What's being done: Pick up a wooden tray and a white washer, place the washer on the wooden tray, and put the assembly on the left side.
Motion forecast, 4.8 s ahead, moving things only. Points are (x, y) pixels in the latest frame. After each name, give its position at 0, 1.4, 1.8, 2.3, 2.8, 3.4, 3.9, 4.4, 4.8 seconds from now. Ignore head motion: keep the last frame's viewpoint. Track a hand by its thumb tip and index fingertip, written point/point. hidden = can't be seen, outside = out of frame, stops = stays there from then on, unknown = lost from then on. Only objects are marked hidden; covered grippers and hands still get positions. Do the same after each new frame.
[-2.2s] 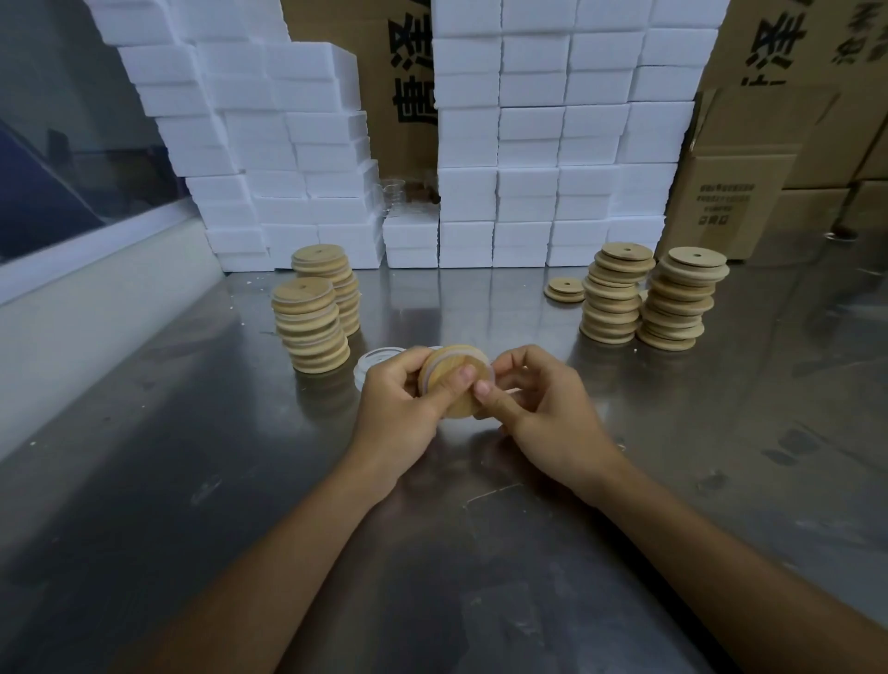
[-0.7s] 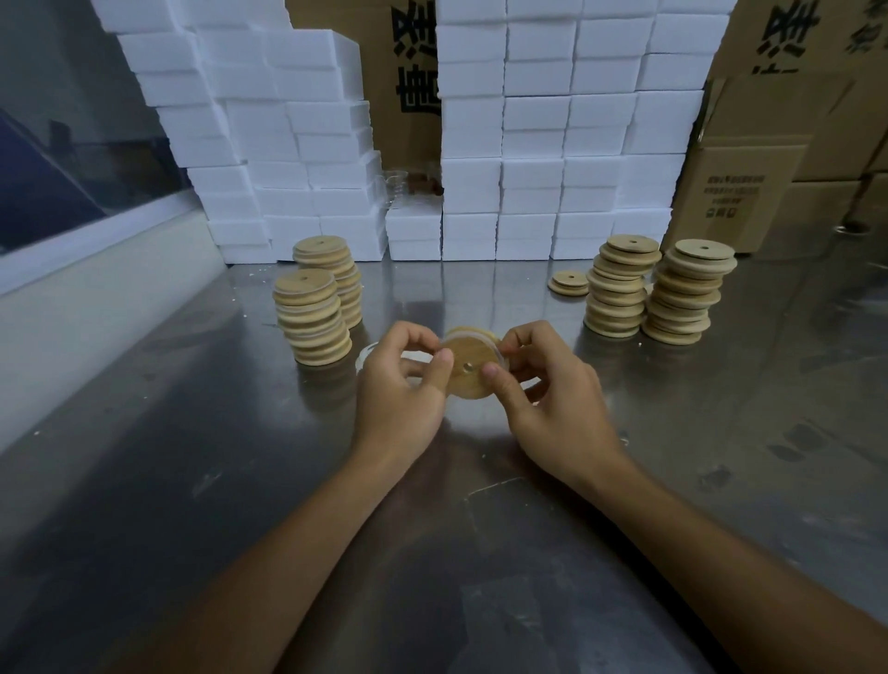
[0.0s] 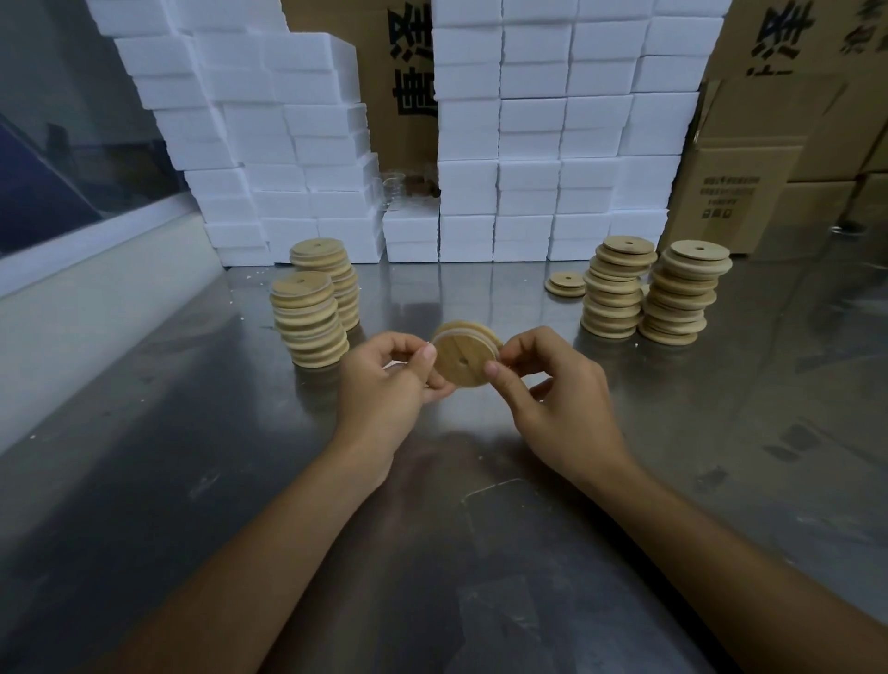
round wooden disc with white washer fitted: (465, 356) (282, 276) (294, 273) stops
round wooden disc with center hole: (698, 253) (698, 253) (698, 253) (698, 253) (698, 253) (691, 249) (721, 273) (668, 299) (594, 344)
round wooden disc with center hole: (695, 267) (695, 267) (695, 267) (695, 267) (695, 267) (687, 263) (704, 274) (656, 309) (589, 359)
left hand: (421, 349)/(426, 356) (270, 302)/(261, 272) (265, 310)/(249, 278) (407, 380)/(409, 370) (400, 381)/(404, 374) (400, 379)/(405, 375) (428, 393)/(413, 378) stops
right hand: (489, 364)/(500, 361) (480, 377)/(490, 382) (485, 371)/(495, 378) (628, 312)/(685, 308) (656, 271)/(753, 258) (666, 265)/(728, 243) (677, 270)/(737, 268) (627, 310)/(672, 281) (556, 364)/(590, 326)

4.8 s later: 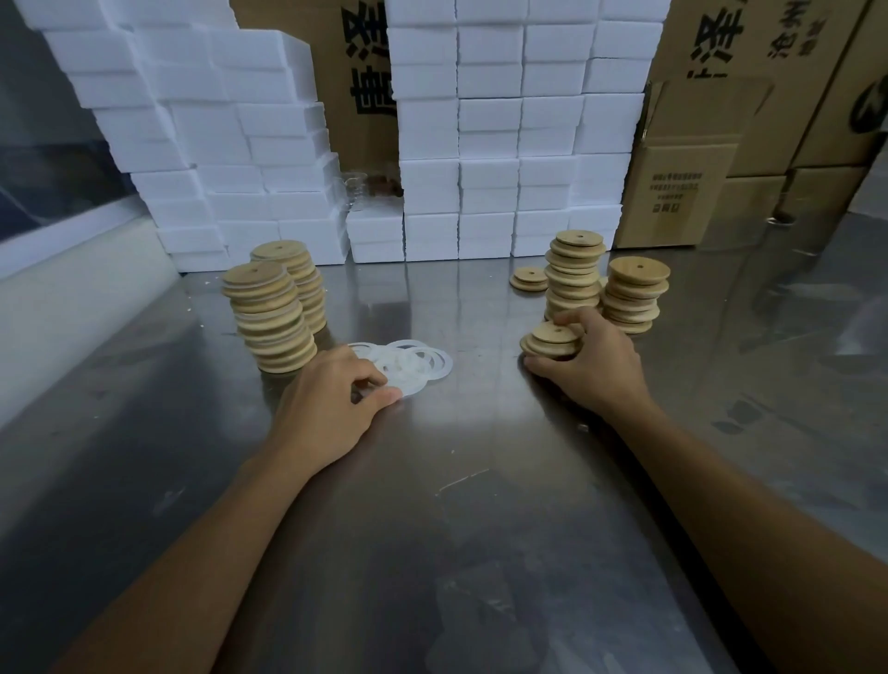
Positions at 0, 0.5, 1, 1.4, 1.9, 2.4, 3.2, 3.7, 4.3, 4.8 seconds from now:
round wooden disc with center hole: (555, 335) (550, 327) (521, 329) (509, 346) (460, 371) (454, 377) (439, 372) (438, 374) (436, 375) (416, 393)
thin white washer ring: hidden hidden hidden (434, 353) (455, 371) (448, 376) (439, 374) (437, 380) (436, 380) (424, 405)
left hand: (395, 388)/(386, 379) (383, 376)/(384, 382) (373, 373)/(378, 383) (392, 343)/(401, 352) (417, 356)/(424, 364) (425, 360)/(425, 357) (420, 353)/(427, 351) (411, 366)/(412, 362) (418, 375)/(413, 360) (434, 385)/(413, 384)
right hand: (523, 357)/(553, 318) (515, 338)/(556, 300) (477, 349)/(516, 291) (500, 329)/(511, 305) (451, 340)/(448, 342) (448, 346)/(447, 351) (456, 353)/(454, 350) (458, 363)/(461, 359) (460, 365)/(460, 362) (429, 380)/(424, 382)

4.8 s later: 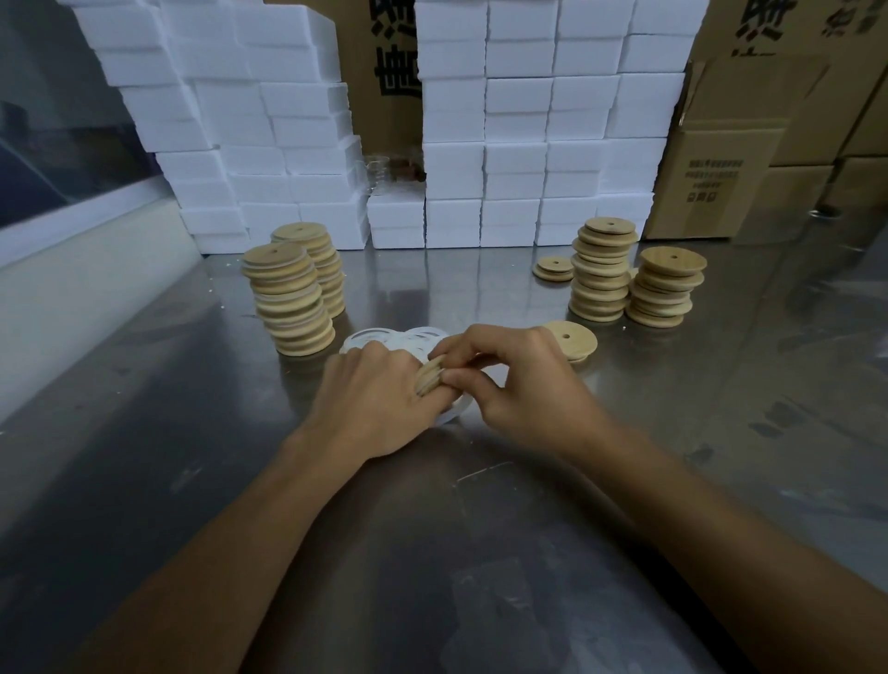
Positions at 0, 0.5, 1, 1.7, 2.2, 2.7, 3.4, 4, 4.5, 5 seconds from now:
round wooden disc with center hole: (437, 381) (450, 392) (446, 376) (441, 365) (454, 389) (452, 384) (433, 360) (444, 369) (425, 347) (458, 346)
thin white washer ring: (443, 393) (455, 399) (449, 382) (445, 370) (457, 391) (456, 386) (435, 363) (445, 370) (425, 349) (458, 346)
left hand: (454, 374)/(432, 371) (481, 376)/(473, 391) (463, 339)/(459, 381) (459, 331)/(453, 372) (477, 374)/(463, 393) (472, 358)/(471, 378) (451, 337)/(456, 358) (475, 368)/(477, 363) (449, 325)/(453, 358) (428, 337)/(429, 319)
right hand: (450, 368)/(444, 370) (472, 351)/(468, 367) (466, 338)/(457, 367) (466, 342)/(459, 356) (458, 349)/(459, 353) (470, 340)/(465, 356) (463, 355)/(464, 368) (463, 338)/(466, 352) (448, 363)/(454, 367) (482, 341)/(488, 340)

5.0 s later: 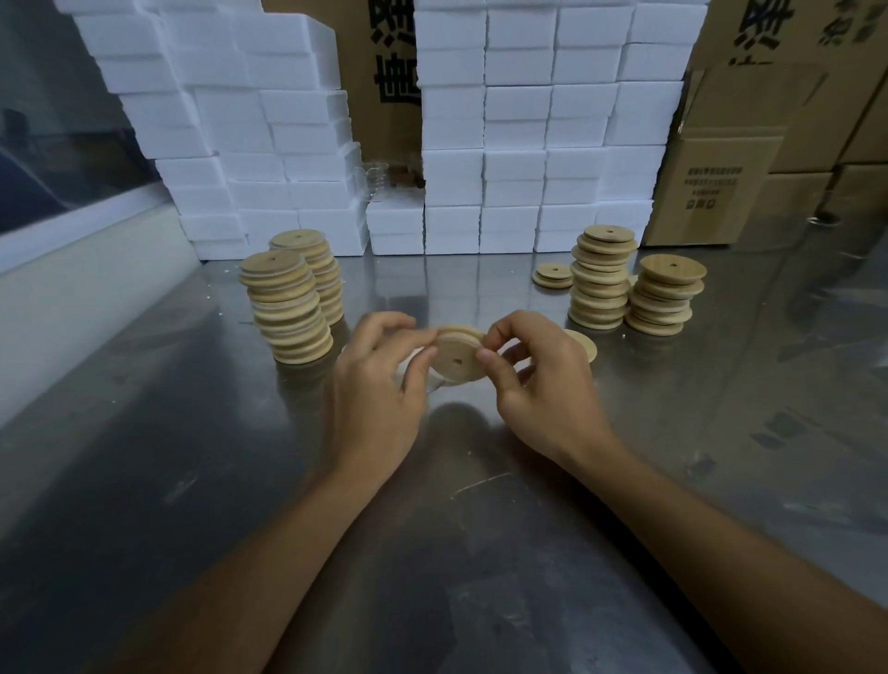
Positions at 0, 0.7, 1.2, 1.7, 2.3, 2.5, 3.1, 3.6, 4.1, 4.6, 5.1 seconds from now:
round wooden disc with center hole: (457, 356) (452, 337) (454, 330) (303, 233) (263, 230) (271, 210) (297, 228) stops
round wooden disc with center hole: (580, 346) (580, 346) (580, 346) (580, 346) (580, 346) (580, 346) (580, 346) (561, 351) (547, 355) (549, 349) (484, 370)
thin white washer ring: (457, 356) (452, 337) (454, 330) (304, 235) (263, 234) (271, 213) hidden hidden hidden hidden hidden
thin white washer ring: hidden hidden hidden hidden hidden hidden hidden hidden hidden (460, 373) (485, 364)
left hand: (426, 346)/(427, 328) (425, 358)/(426, 364) (425, 357)/(433, 368) (289, 264)/(297, 280) (257, 253)/(256, 264) (264, 230)/(262, 231) (270, 234)/(282, 231) (445, 368)/(426, 359) (418, 361)/(414, 369) (432, 350)/(451, 341) (447, 351)/(444, 339)
right hand: (481, 350)/(486, 350) (478, 334)/(486, 337) (482, 336)/(485, 347) (474, 347)/(474, 363) (473, 350)/(473, 364) (474, 352)/(473, 367) (471, 354)/(472, 369) (513, 335)/(519, 332) (521, 363)/(539, 341) (542, 322)/(542, 313) (477, 342)/(473, 336)

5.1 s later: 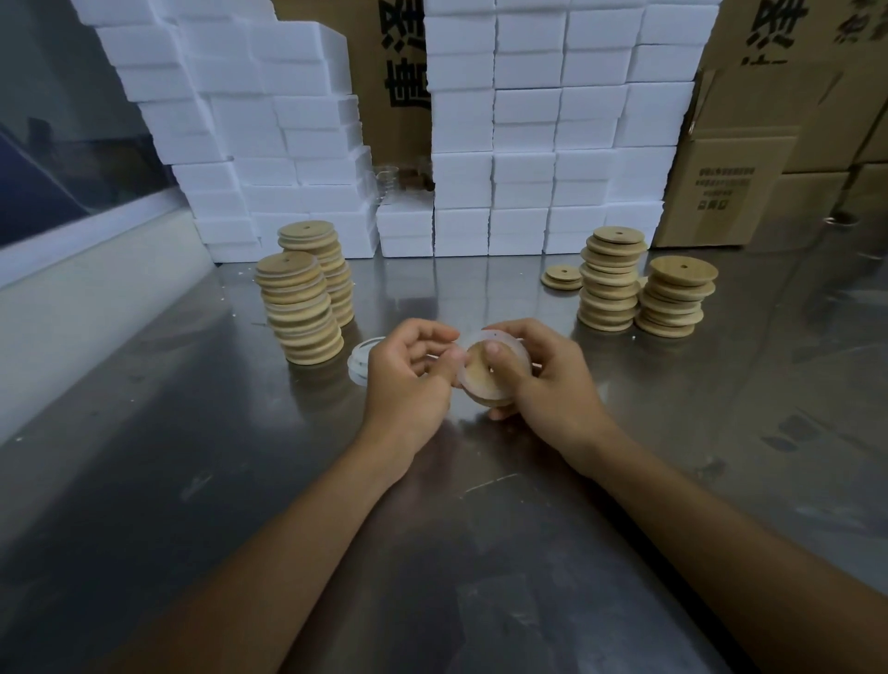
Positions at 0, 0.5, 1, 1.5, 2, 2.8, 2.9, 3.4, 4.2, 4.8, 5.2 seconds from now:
round wooden disc with center hole: (493, 371) (493, 373) (475, 367) (471, 371) (465, 368) (464, 367) (465, 366) (455, 383) (460, 367) (467, 380) (466, 374)
thin white washer ring: (494, 366) (488, 364) (474, 368) (472, 375) (462, 371) (457, 373) (457, 372) (453, 385) (463, 371) (472, 383) (471, 381)
left hand: (456, 352)/(453, 341) (475, 356)/(466, 355) (456, 343)/(461, 348) (446, 353)/(450, 351) (435, 361)/(435, 357) (435, 356)/(436, 351) (434, 358)/(434, 354) (486, 382)/(461, 389) (477, 349)/(469, 383) (490, 371)/(470, 396) (487, 363)/(462, 392)
right hand: (486, 343)/(482, 337) (496, 332)/(479, 338) (486, 345)/(483, 348) (487, 357)/(487, 356) (487, 360)/(487, 356) (484, 361)/(486, 359) (486, 360)/(487, 356) (477, 365)/(470, 364) (482, 345)/(482, 358) (484, 347)/(478, 350) (488, 344)/(483, 357)

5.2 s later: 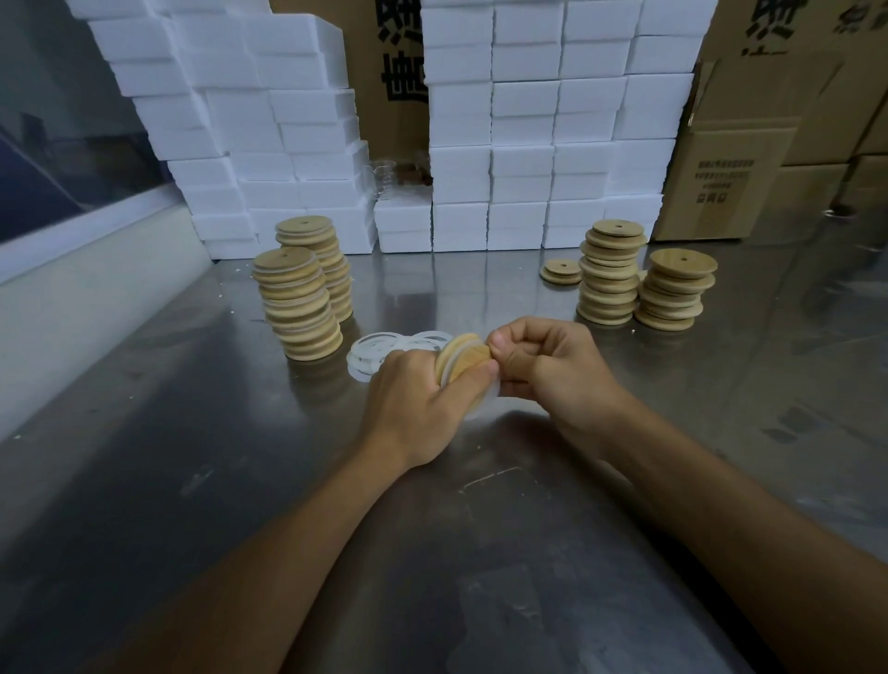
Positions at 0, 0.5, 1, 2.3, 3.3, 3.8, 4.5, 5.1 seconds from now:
left hand: (487, 356)/(462, 387) (483, 347)/(463, 384) (487, 351)/(469, 384) (490, 356)/(482, 371) (489, 347)/(479, 365) (484, 342)/(472, 361) (493, 387)/(469, 348) (401, 383)/(379, 357)
right hand: (488, 338)/(483, 351) (486, 343)/(479, 354) (488, 337)/(482, 352) (490, 337)/(481, 361) (489, 334)/(486, 351) (491, 334)/(476, 359) (485, 349)/(488, 378) (477, 356)/(487, 381)

